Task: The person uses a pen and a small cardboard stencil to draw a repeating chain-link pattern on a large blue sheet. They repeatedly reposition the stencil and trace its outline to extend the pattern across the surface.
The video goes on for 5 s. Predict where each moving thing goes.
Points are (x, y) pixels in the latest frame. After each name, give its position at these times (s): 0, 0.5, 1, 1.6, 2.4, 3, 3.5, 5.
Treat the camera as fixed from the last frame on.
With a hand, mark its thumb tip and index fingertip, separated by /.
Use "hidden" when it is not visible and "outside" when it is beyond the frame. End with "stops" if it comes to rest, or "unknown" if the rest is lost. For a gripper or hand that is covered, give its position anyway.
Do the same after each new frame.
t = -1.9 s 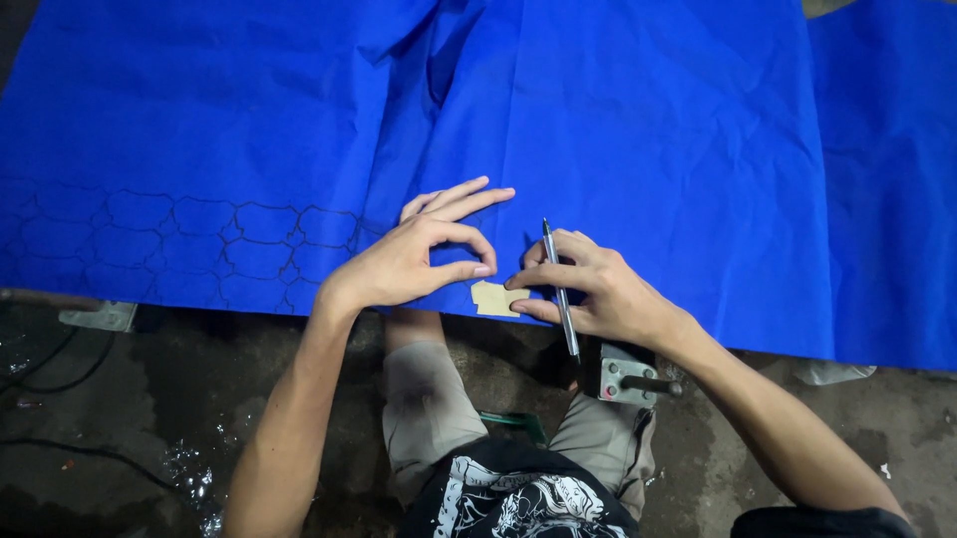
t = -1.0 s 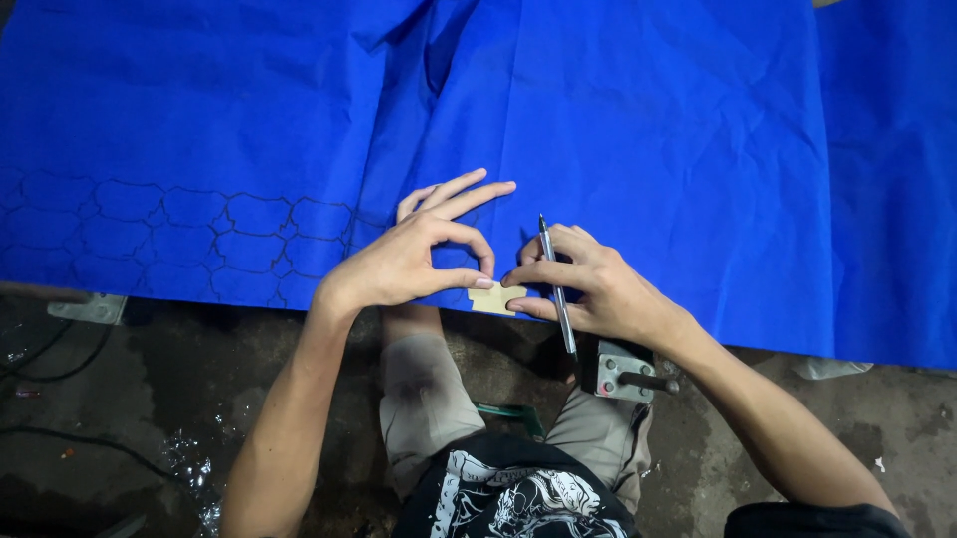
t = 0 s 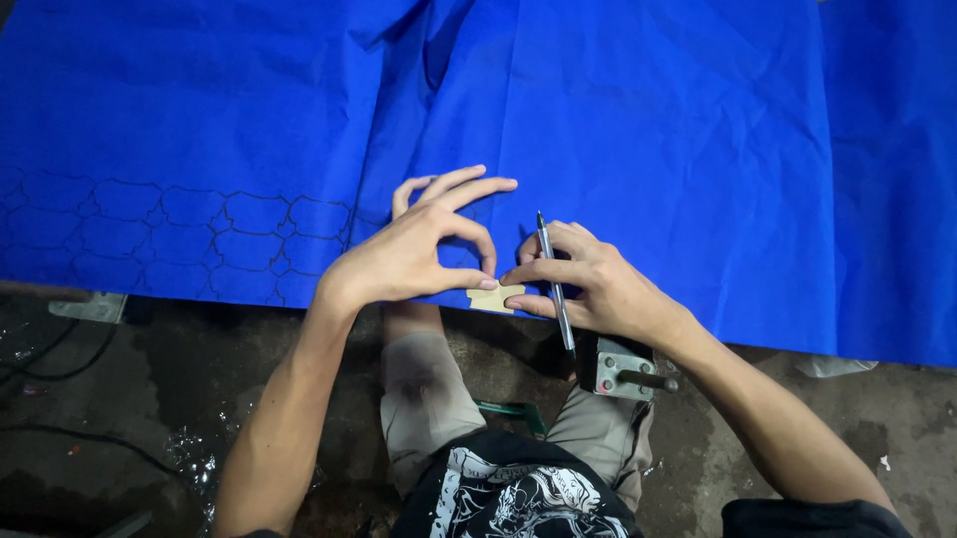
ballpoint pen with black end: (555, 284) (556, 284) (554, 283) (555, 283) (554, 284) (554, 285) (554, 283) (514, 250)
left hand: (499, 292)/(489, 280) (501, 301)/(504, 247) (503, 284)/(515, 207) (505, 301)/(524, 188) (497, 290)/(525, 180) (505, 304)/(528, 179) (505, 305)/(527, 179) (489, 296)/(519, 182)
right hand: (510, 302)/(508, 284) (511, 300)/(509, 282) (510, 301)/(508, 284) (509, 303)/(506, 283) (507, 304)/(503, 284) (507, 303)/(504, 283) (508, 304)/(502, 281) (466, 296)/(462, 291)

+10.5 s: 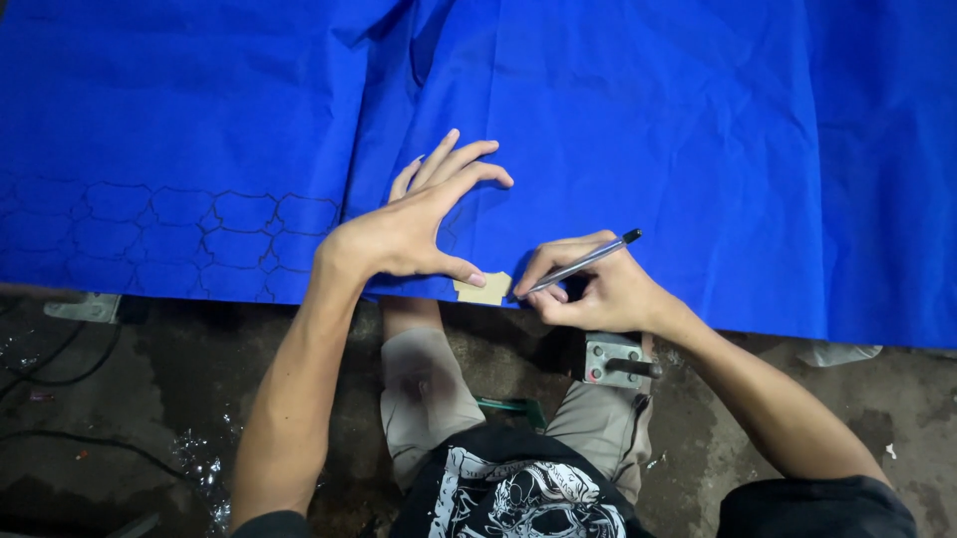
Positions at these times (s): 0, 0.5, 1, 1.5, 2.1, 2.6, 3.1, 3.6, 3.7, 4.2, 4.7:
left hand: (490, 293)/(510, 184) (487, 293)/(512, 194) (488, 294)/(514, 193) (491, 293)/(507, 241) (492, 291)/(512, 270) stops

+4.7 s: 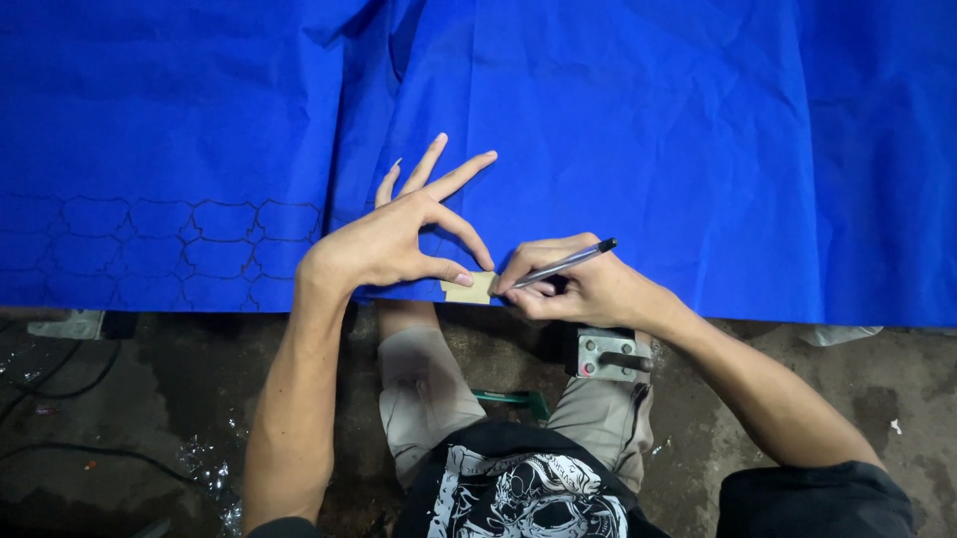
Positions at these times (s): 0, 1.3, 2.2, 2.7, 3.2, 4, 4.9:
ballpoint pen with black end: (555, 269) (584, 272) (586, 272) (581, 270) (576, 279) (577, 286) (580, 287)
left hand: (479, 293)/(497, 270) (449, 307)/(478, 286) (480, 290)/(473, 305) stops
right hand: (506, 296)/(506, 301) (534, 255)/(511, 260) (525, 289)/(526, 281) (520, 286)/(521, 284) (517, 292)/(523, 294) (514, 294)/(521, 302) (517, 284)/(523, 292)

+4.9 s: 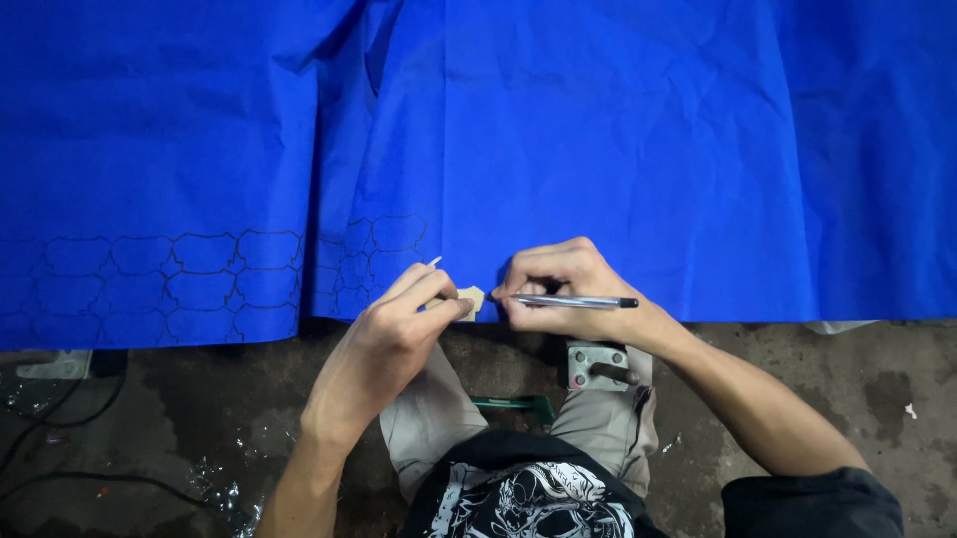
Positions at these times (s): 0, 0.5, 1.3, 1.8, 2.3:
ballpoint pen with black end: (564, 300) (549, 280) (549, 270) (549, 275) (564, 249)
right hand: (500, 301)/(507, 308) (493, 305)/(489, 305) (493, 293)/(491, 295) (493, 299)/(488, 299) (511, 280)/(506, 274)

